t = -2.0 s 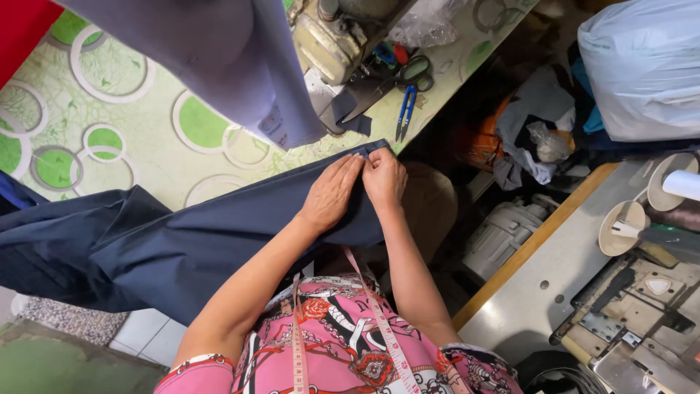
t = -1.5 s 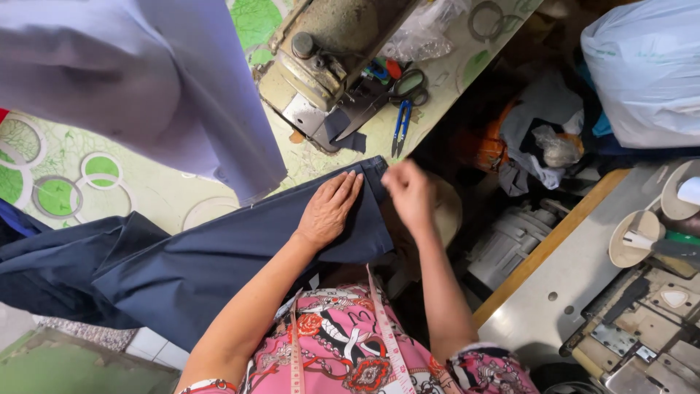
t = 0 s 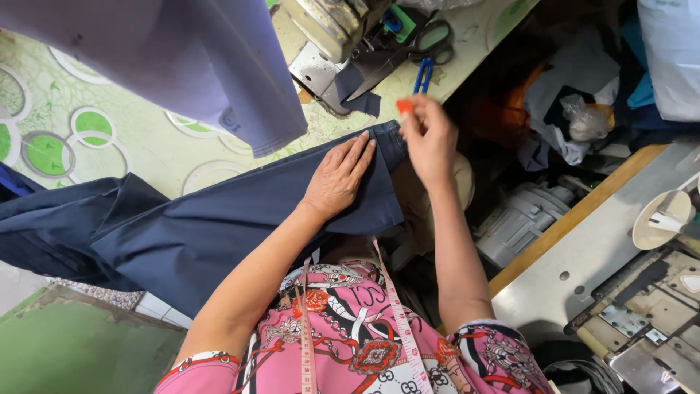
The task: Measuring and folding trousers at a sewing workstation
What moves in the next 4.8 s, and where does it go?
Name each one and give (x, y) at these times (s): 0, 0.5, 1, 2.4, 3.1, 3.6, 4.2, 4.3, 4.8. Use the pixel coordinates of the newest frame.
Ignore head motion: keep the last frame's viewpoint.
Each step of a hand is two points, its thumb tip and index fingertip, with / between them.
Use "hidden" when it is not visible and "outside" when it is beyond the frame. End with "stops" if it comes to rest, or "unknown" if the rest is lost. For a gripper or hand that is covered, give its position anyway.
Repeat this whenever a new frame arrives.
orange tailor's chalk: (405, 105) (380, 132) (374, 122) hidden hidden hidden hidden hidden hidden
pink measuring tape: (398, 312) (398, 312) (398, 312) (365, 257) (417, 316) (407, 319) (415, 300) (411, 299) (295, 339)
left hand: (363, 167)/(376, 143) (363, 168)/(374, 144) (363, 170)/(374, 146) outside outside (401, 223)/(410, 213) (378, 167)/(380, 138) (367, 162)/(373, 141) (280, 297)/(296, 290)
right hand: (407, 114)/(408, 102) (380, 134)/(377, 126) (373, 128)/(372, 120) (357, 236)/(358, 229) (421, 214)/(416, 212) (433, 149)/(428, 146) (423, 141)/(420, 141) (436, 164)/(433, 165) (375, 239)/(366, 220)

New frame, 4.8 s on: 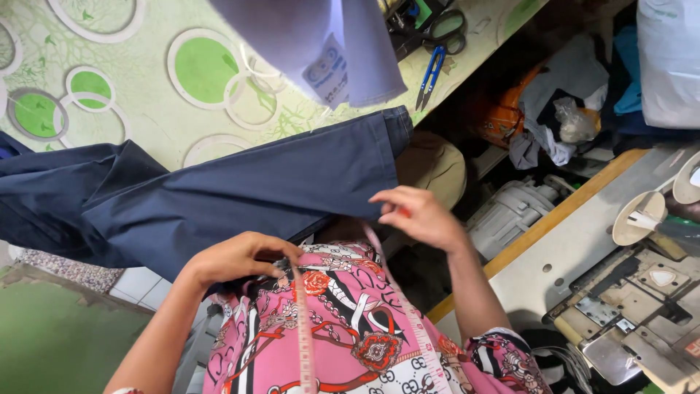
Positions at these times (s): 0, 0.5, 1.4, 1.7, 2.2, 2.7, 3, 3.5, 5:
orange tailor's chalk: hidden (387, 251) (369, 214) (365, 206) (388, 180) (410, 154) (423, 140) (422, 138) hidden
pink measuring tape: (302, 312) (360, 306) (359, 293) (359, 296) (355, 281) (368, 277) (360, 275) stops
left hand: (283, 272)/(300, 266) (327, 261)/(320, 269) (317, 193)/(316, 175) (315, 190)/(308, 191) (359, 152)/(355, 148) (387, 155)/(388, 126) stops
right hand: (381, 219)/(373, 200) (372, 269)/(369, 264) (365, 222)/(363, 214) (337, 205)/(342, 186) (409, 144)/(407, 138) (414, 119)/(412, 112) (413, 115)/(411, 117) (414, 120)/(411, 111) (415, 111)/(409, 108)

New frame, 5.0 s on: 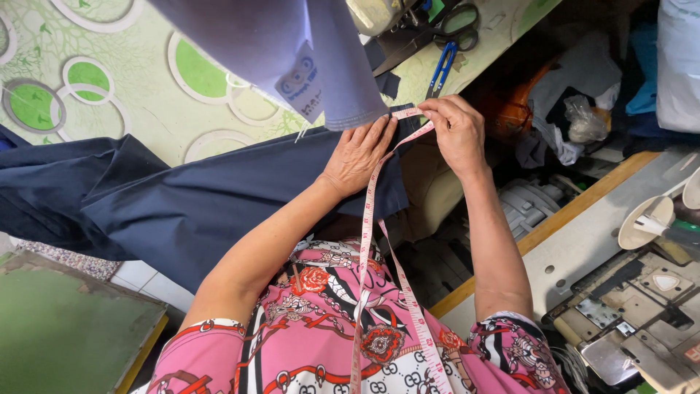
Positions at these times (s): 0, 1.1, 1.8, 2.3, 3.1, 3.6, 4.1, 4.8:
navy blue trousers: (184, 204) (184, 204) (187, 209) (201, 213) (96, 211) stops
dark denim jeans: (407, 127) (407, 127) (409, 126) (369, 179) (273, 215) (279, 201) (266, 206) (258, 217)
pink measuring tape: (363, 274) (364, 275) (369, 280) (340, 323) stops
left hand: (392, 151)/(397, 119) (393, 151)/(398, 122) (393, 146)/(392, 143) (197, 175)/(214, 163) (324, 181)/(322, 169) (318, 175)/(320, 166) (322, 180)/(312, 159) (318, 185)/(303, 165)
right hand: (424, 108)/(418, 104) (420, 111)/(417, 103) (408, 161)/(409, 153) (424, 187)/(428, 180) (331, 216)/(328, 208) (372, 175)/(368, 168) (362, 253)/(360, 248) (376, 234)/(376, 224)

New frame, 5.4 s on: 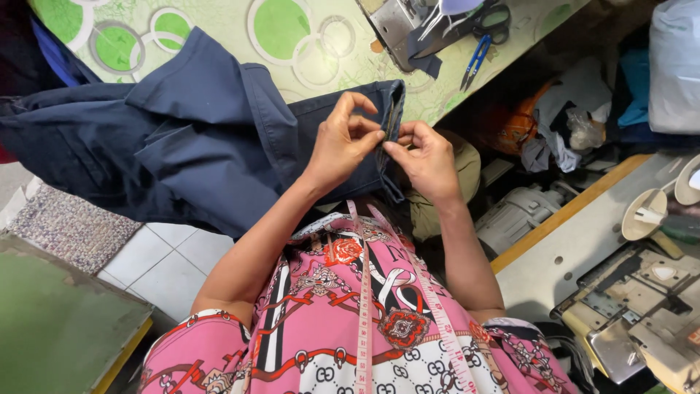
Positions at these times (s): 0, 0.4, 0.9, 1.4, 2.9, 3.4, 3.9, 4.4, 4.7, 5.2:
navy blue trousers: (166, 140) (166, 140) (166, 140) (166, 140) (166, 140) (166, 140) (176, 154) (144, 146) stops
dark denim jeans: (334, 140) (324, 146) (320, 129) (335, 158) (318, 163) (307, 179) (313, 179) (276, 178) (272, 179) (266, 202)
orange tailor's chalk: hidden (427, 164) (435, 149) hidden hidden hidden hidden hidden hidden hidden
left hand: (381, 135)/(373, 111) (319, 98)/(339, 93) (375, 159)/(369, 144) (368, 122)/(359, 121) (165, 204)/(130, 187) (191, 158)/(149, 138) (199, 147)/(188, 146) (244, 206)/(176, 165) (274, 201)/(232, 159) (262, 196)/(218, 146)
right hand: (386, 148)/(395, 135) (402, 120)/(402, 109) (415, 109)/(415, 99) (420, 112)/(427, 92) (347, 143)/(338, 127) (350, 139)/(340, 122) (367, 145)/(359, 133) (393, 147)/(392, 130) (354, 143)/(351, 135) (501, 144)/(493, 138)

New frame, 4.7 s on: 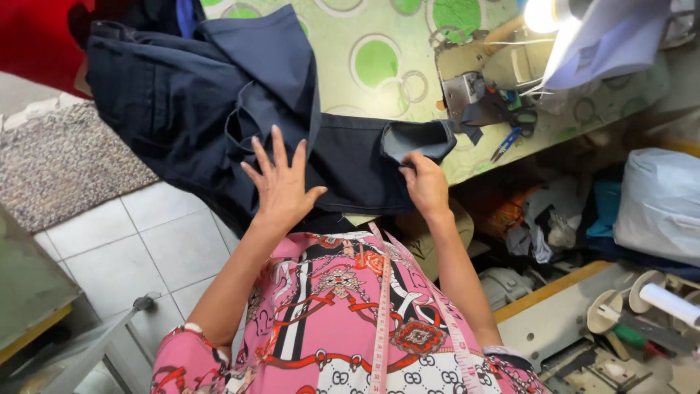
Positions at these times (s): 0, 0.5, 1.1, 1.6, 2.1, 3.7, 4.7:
navy blue trousers: (217, 109) (217, 109) (206, 106) (229, 121) (284, 157) (129, 285) (363, 330)
dark denim jeans: (355, 164) (404, 161) stops
left hand: (322, 193)/(303, 143) (314, 184)/(305, 125) (277, 165)/(261, 136) (297, 161)/(288, 137) (217, 105)/(215, 101) (81, 221)/outside outside/(463, 333)
right hand: (401, 169)/(402, 161) (514, 210)/(510, 203) (499, 122)/(515, 107) (376, 148)/(365, 141) (355, 208)/(330, 190) (311, 181)/(329, 156) outside

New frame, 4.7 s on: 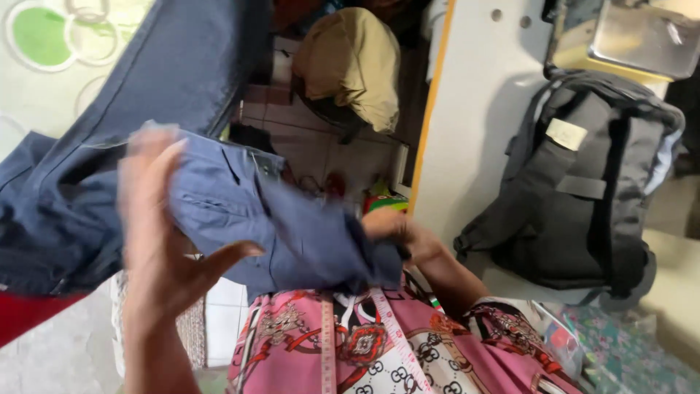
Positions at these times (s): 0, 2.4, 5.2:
navy blue trousers: (268, 224) (381, 251) hidden
khaki shorts: (348, 66) (364, 63) (126, 172)
left hand: (262, 251)/(180, 149) (356, 53)/(364, 27) (82, 250)/(51, 266)
right hand: (408, 268)/(358, 246) (486, 356)/(501, 346) unknown

